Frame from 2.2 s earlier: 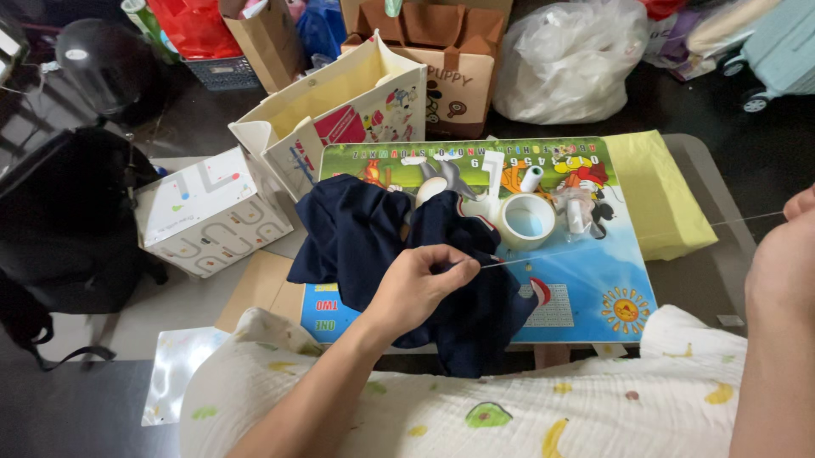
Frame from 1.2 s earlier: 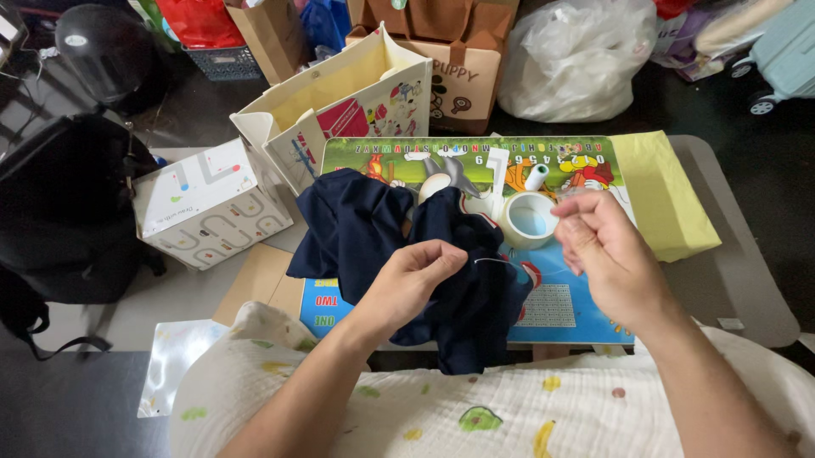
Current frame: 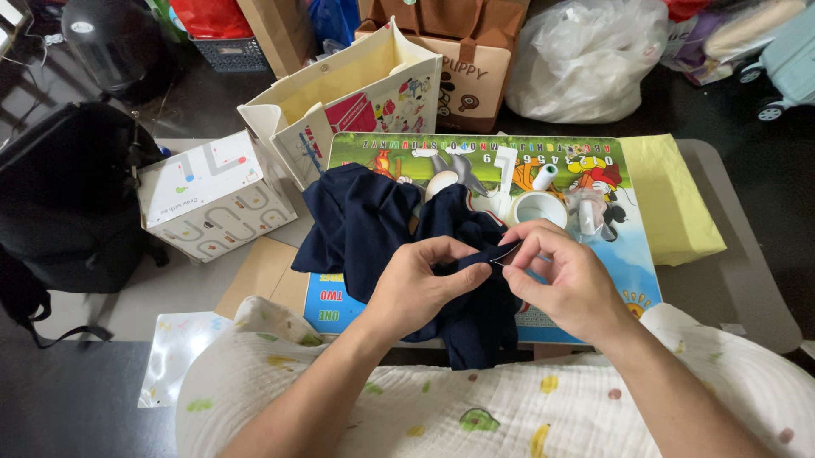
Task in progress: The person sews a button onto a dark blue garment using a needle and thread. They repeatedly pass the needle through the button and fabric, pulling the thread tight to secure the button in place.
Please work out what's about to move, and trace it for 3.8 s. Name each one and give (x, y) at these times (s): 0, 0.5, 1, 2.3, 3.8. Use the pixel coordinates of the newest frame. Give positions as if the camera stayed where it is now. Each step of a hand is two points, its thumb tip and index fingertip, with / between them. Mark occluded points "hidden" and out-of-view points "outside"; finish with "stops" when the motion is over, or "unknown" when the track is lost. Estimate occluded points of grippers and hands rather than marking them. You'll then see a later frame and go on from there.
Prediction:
left hand: (485, 272)/(478, 269) (484, 274)/(478, 265) (486, 274)/(480, 265) (481, 269)/(485, 254) (477, 262)/(480, 250)
right hand: (508, 273)/(520, 278) (505, 277)/(519, 277) (506, 277)/(518, 278) (498, 268)/(508, 268) (502, 269)/(505, 253)

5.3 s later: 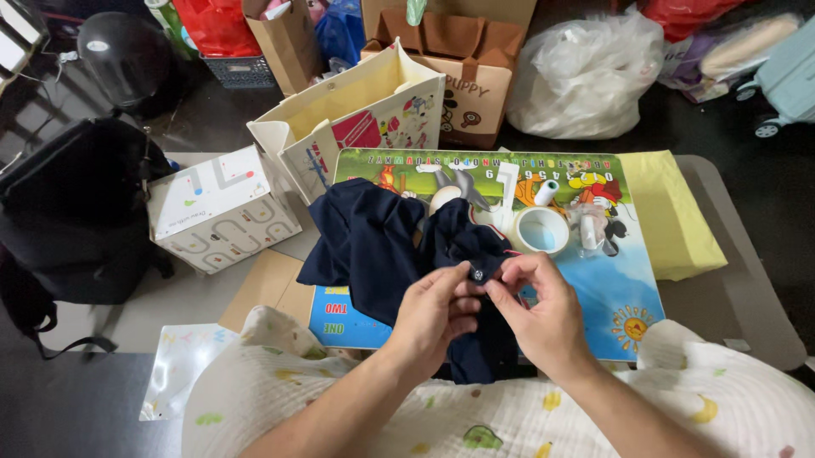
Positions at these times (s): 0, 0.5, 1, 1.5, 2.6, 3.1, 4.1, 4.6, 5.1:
sewing needle with white thread: (481, 275) (493, 271) (485, 285) (484, 284) (708, 209) (483, 281) (485, 273) (504, 266) (541, 244)
left hand: (463, 264)/(472, 276) (455, 252)/(450, 250) (472, 266)/(464, 265) (473, 267)/(464, 268) (452, 260)/(446, 256) (463, 267)/(460, 260) (474, 279)/(466, 245) (490, 295)/(491, 289) (476, 284)/(482, 277)
right hand: (488, 285)/(507, 274) (502, 276)/(502, 262) (487, 292)/(495, 280) (490, 291)/(496, 281) (723, 188)/(726, 185) (489, 290)/(491, 273) (508, 279)/(497, 278) (516, 263)/(508, 265) (548, 248)/(544, 239)

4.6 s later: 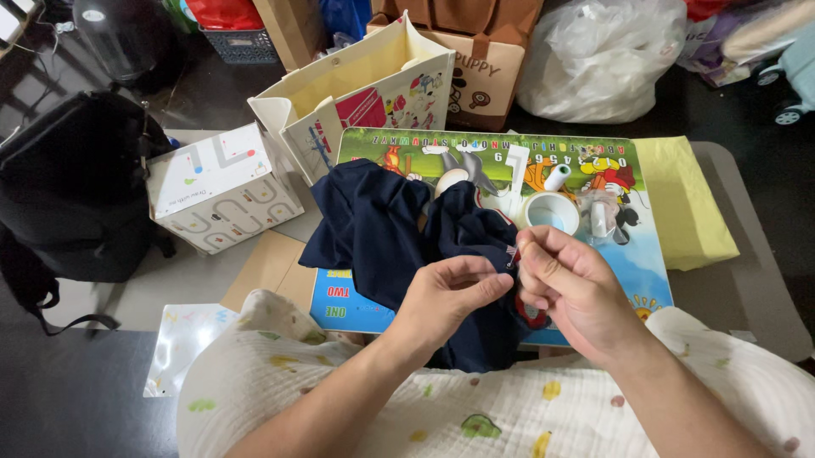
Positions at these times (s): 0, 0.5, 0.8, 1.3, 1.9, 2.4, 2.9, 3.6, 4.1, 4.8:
dark blue garment: (423, 247) (422, 246) (422, 246) (422, 246) (425, 248) (423, 248) (422, 247) (421, 249) (423, 249) (435, 260)
sewing needle with white thread: (517, 252) (557, 230) (524, 257) (523, 262) (522, 266) (507, 264) (504, 265) (492, 260) (491, 261) (507, 255)
left hand: (501, 282)/(502, 275) (486, 270)/(492, 262) (484, 267)/(490, 261) (483, 266)/(490, 262) (482, 267)/(490, 263) (483, 268)/(488, 263) (484, 271)/(487, 265) (481, 268)/(475, 243) (482, 274)/(476, 247) (452, 251)/(452, 214)
right hand: (531, 249)/(521, 252) (564, 234)/(560, 225) (535, 264)/(534, 247) (533, 285)/(545, 274) (526, 280)/(540, 274) (519, 276)/(526, 270) (517, 275)/(525, 271) (503, 272)/(513, 261) (499, 271)/(508, 263) (528, 266)/(539, 223)

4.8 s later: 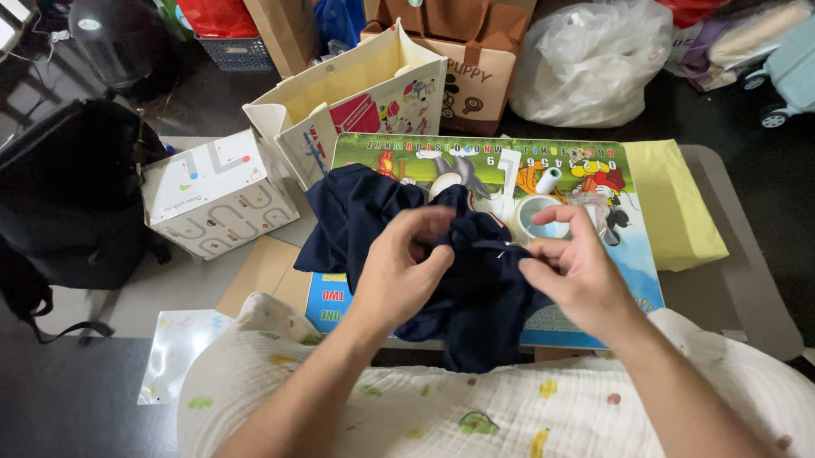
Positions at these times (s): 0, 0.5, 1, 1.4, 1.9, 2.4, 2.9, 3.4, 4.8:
sewing needle with white thread: (502, 254) (509, 263) (500, 260) (503, 263) (752, 184) (800, 217) (802, 213) (580, 217) (507, 257)
left hand: (446, 251)/(447, 215) (490, 276)/(491, 274) (478, 260)/(487, 265) (490, 271)/(491, 273) (480, 266)/(479, 272) (489, 271)/(484, 274) (491, 272)/(482, 278) (470, 250)/(475, 258) (474, 254)/(480, 262)
right hand: (522, 265)/(532, 223) (520, 268)/(509, 242) (507, 275)/(511, 258) (508, 272)/(515, 262) (785, 175)/(746, 206) outside/(802, 222) outside/(807, 219) (585, 221)/(584, 210) (529, 245)/(516, 250)

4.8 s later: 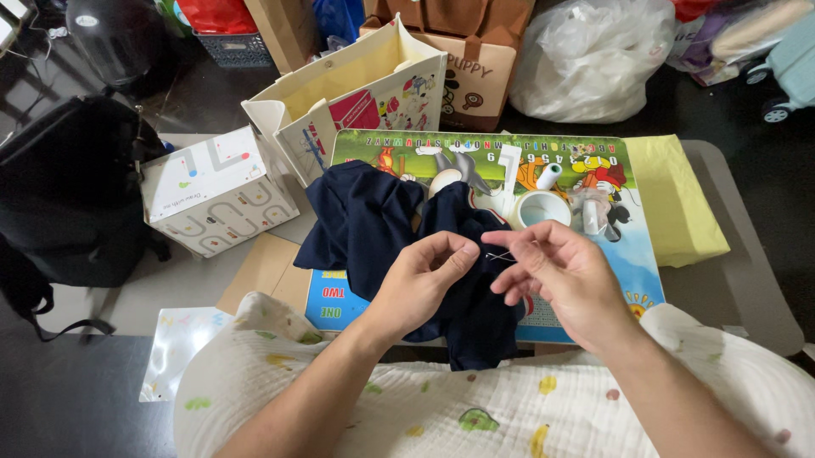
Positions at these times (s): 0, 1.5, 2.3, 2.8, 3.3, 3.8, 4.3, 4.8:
sewing needle with white thread: (503, 253) (494, 256) (488, 260) (484, 258) (481, 250) (484, 252) (493, 256) (492, 257)
left hand: (471, 250)/(477, 258) (480, 267)/(471, 255) (475, 271)/(468, 259) (475, 267)/(469, 255) (468, 258)/(464, 248) (472, 272)/(480, 252) (476, 286)/(488, 258) (481, 280)/(488, 258)
right hand: (525, 241)/(512, 246) (499, 262)/(521, 262) (486, 269)/(511, 270) (489, 264)/(506, 269) (486, 267)/(495, 258) (491, 270)/(491, 259) (502, 271)/(502, 258) (501, 270)/(502, 261)

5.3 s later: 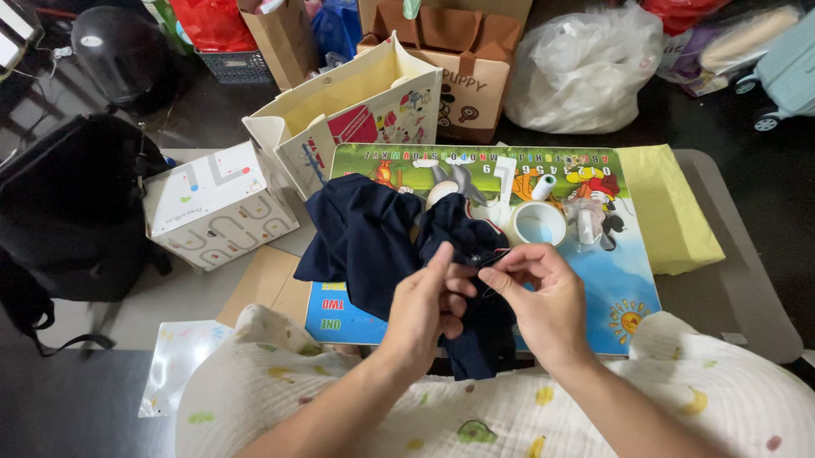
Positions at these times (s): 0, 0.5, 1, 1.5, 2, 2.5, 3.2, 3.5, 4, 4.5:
sewing needle with white thread: (484, 263) (473, 265) (482, 265) (499, 247) (482, 271) (483, 270) (481, 266) (501, 233) (512, 269) (489, 264)
left hand: (444, 255)/(469, 275) (438, 241)/(453, 270) (451, 259)/(452, 266) (459, 258)/(451, 259) (458, 259)/(447, 266) (463, 259)/(452, 266) (457, 255)/(449, 260) (447, 249)/(440, 255) (441, 245)/(432, 251) (465, 262)/(450, 265)
right hand: (485, 274)/(503, 262) (476, 283)/(490, 261) (479, 280)/(491, 256) (506, 259)/(508, 247) (478, 285)/(485, 275) (478, 287)/(483, 278) (495, 269)/(499, 264) (519, 263)/(510, 234) (518, 285)/(521, 280) (494, 276)/(496, 260)

